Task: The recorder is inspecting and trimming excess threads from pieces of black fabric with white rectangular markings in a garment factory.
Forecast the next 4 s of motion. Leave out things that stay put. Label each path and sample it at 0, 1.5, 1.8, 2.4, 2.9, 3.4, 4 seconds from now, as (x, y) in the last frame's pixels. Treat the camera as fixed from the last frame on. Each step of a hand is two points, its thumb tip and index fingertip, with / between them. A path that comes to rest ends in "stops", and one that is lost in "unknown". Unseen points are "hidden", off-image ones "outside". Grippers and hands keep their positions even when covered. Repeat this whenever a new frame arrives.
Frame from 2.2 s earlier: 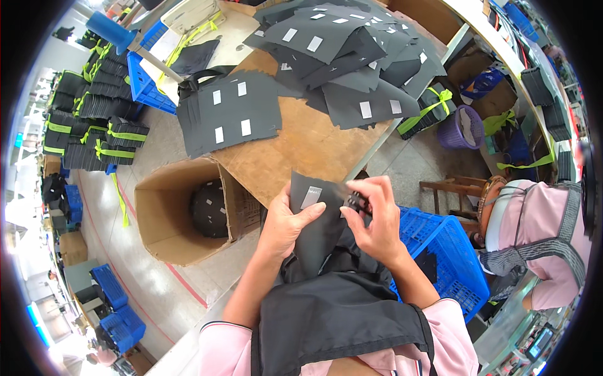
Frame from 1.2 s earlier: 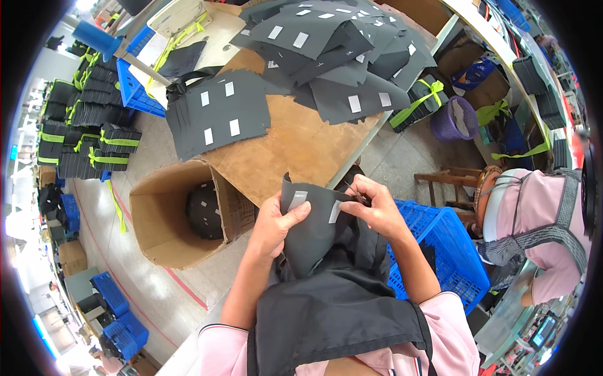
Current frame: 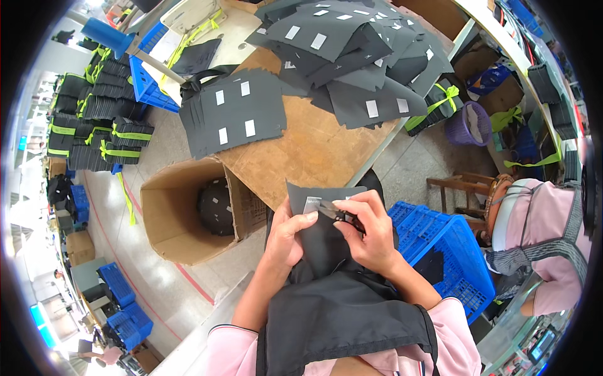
black thread snips: (339, 215) (329, 74) (336, 85) (359, 210) (333, 123) (334, 167) (343, 200)
black fabric panel with white patches: (323, 226) (229, 104) stops
black fabric panel with white patches: (318, 29) (321, 18) (319, 35) (321, 150) (316, 151) (317, 212) (298, 228)
left hand: (313, 216)/(313, 190) (264, 119)/(246, 102) (261, 118)/(244, 101) (300, 139)/(277, 114) (290, 136)/(284, 118) (308, 182)/(304, 172) (306, 192)/(310, 201)
right hand: (340, 222)/(341, 202) (337, 74)/(337, 47) (346, 81)/(348, 78) (373, 201)/(351, 183) (336, 129)/(335, 110) (322, 174)/(327, 167) (344, 205)/(346, 190)

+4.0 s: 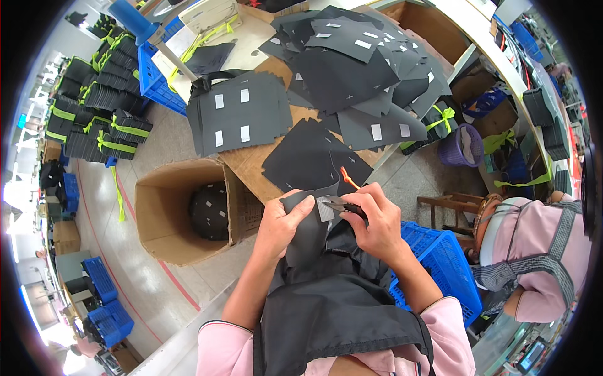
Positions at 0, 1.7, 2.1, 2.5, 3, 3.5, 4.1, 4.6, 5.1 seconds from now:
black thread snips: (346, 207) (353, 212) (361, 207) (375, 207) (368, 205) (356, 210) (354, 210) (357, 203) (353, 216)
black fabric panel with white patches: (311, 226) (333, 233) (335, 232) (321, 191) (326, 237) (323, 227) stops
left hand: (312, 198)/(315, 206) (325, 217)/(323, 205) (324, 213)/(320, 202) (292, 186)/(285, 173) (346, 233)/(342, 187) (339, 220)/(334, 198) (342, 219)/(338, 203) (326, 206)/(321, 202) (327, 209)/(316, 200)
right hand: (346, 212)/(350, 198) (356, 218)/(358, 204) (358, 211)/(356, 201) (360, 209)/(358, 209) (353, 219)/(367, 214) (353, 216)/(356, 199) (355, 217)/(357, 205) (339, 213)/(342, 204) (353, 223)/(358, 209)

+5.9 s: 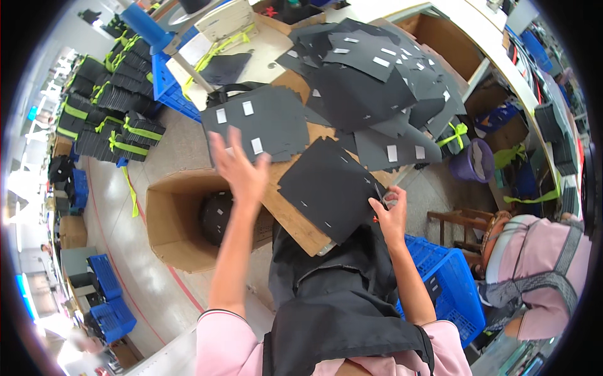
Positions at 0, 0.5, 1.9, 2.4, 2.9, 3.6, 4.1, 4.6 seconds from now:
black thread snips: (383, 199) (371, 238) (369, 238) (370, 239) (380, 241) (368, 233) (368, 233) (368, 238)
black fabric panel with white patches: (330, 188) (351, 204) (329, 256) (331, 258) (336, 251) (342, 251) (339, 255) (337, 256)
left hand: (263, 156)/(232, 128) (357, 240)/(357, 205) (336, 231)/(340, 230) (338, 235)/(342, 234) (331, 225)/(334, 222) (342, 230)/(343, 227) (342, 233)/(342, 233) (342, 234)/(342, 234)
right hand: (371, 200)/(390, 187) (358, 232)/(362, 226) (368, 242)/(371, 231) (370, 245)/(374, 234) (369, 246)/(374, 236) (368, 239)/(372, 225) (373, 240)/(375, 227) (375, 245)/(373, 234)

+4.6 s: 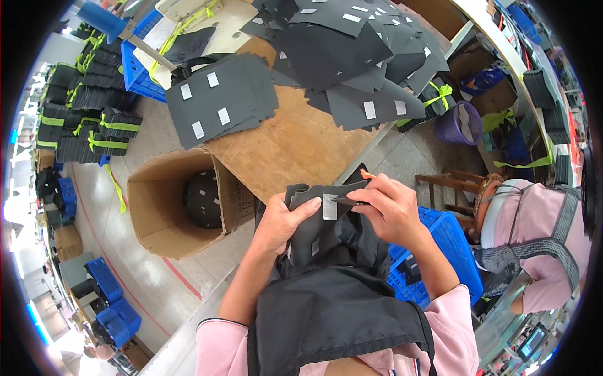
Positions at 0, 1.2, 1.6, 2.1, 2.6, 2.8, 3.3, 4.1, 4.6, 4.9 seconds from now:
black thread snips: (350, 201) (360, 186) (353, 178) (341, 195) (343, 194) (340, 196) (344, 197) (350, 198) (353, 205) (354, 203)
black fabric panel with white patches: (318, 225) (327, 196) (325, 223) (318, 222) (321, 225) (321, 228) (322, 224) stops
left hand: (319, 199)/(320, 199) (320, 195)/(286, 133) (322, 196)/(326, 191) (313, 196)/(321, 192) (316, 197)/(324, 197) stops
right hand: (358, 209)/(354, 196) (342, 195)/(347, 191) (339, 182)/(346, 160) (342, 202)/(343, 185) (352, 205)/(350, 190) (350, 201)/(349, 186) (350, 207)/(349, 190) (354, 208)/(353, 191) stops

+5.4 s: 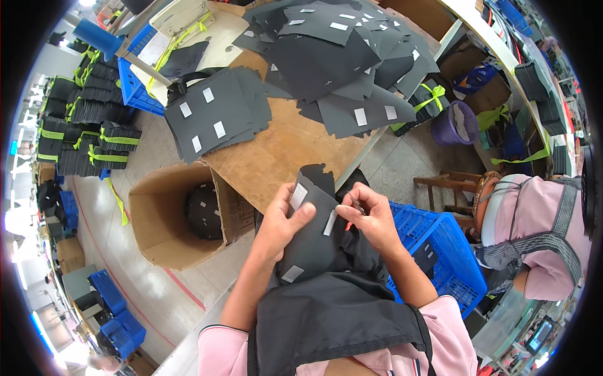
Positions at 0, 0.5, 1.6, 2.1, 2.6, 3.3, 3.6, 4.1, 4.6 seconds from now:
black thread snips: (359, 207) (338, 211) (340, 211) (346, 219) (335, 213) (333, 204) (333, 207) (333, 203) (341, 204)
black fabric panel with white patches: (310, 228) (308, 225) (305, 223) (303, 226) (302, 230) (302, 220) (304, 216) stops
left hand: (312, 202)/(310, 190) (306, 201)/(299, 187) (304, 198)/(292, 184) (306, 200)/(294, 184) (310, 203)/(301, 187) (303, 192)/(291, 177) (298, 190)/(286, 174) (307, 198)/(287, 176) (307, 199)/(290, 177)
right hand: (336, 211)/(346, 210) (338, 218)/(344, 202) (345, 219)/(345, 205) (347, 230)/(345, 216) (348, 219)/(344, 207) (341, 210)/(339, 198) (334, 215)/(337, 200) (334, 210)/(340, 195) (338, 211)/(342, 196)

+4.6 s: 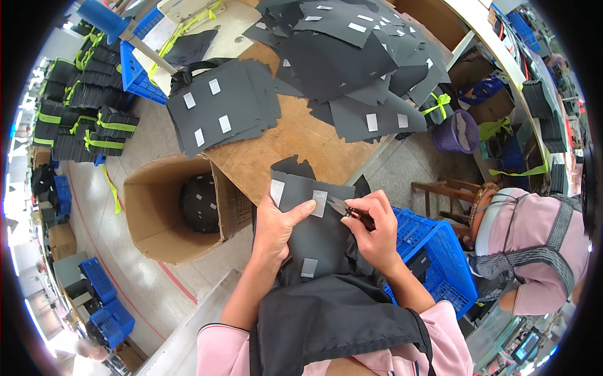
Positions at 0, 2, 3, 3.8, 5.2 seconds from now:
black thread snips: (350, 211) (361, 156) (325, 194) (343, 188) (333, 204)
black fabric panel with white patches: (314, 222) (226, 103) stops
black fabric panel with white patches: (375, 117) (291, 181) (308, 206) (298, 206) (315, 226)
plain black fabric panel: hidden (356, 143) (344, 143) stops
left hand: (316, 204)/(298, 180) (279, 143)/(275, 139) (299, 184)/(304, 183) (283, 181)/(290, 180) (306, 203)/(310, 200)
right hand: (346, 217)/(352, 203) (361, 158)/(361, 143) (332, 205)/(334, 190) (337, 201)/(333, 181) (340, 211)/(338, 197)

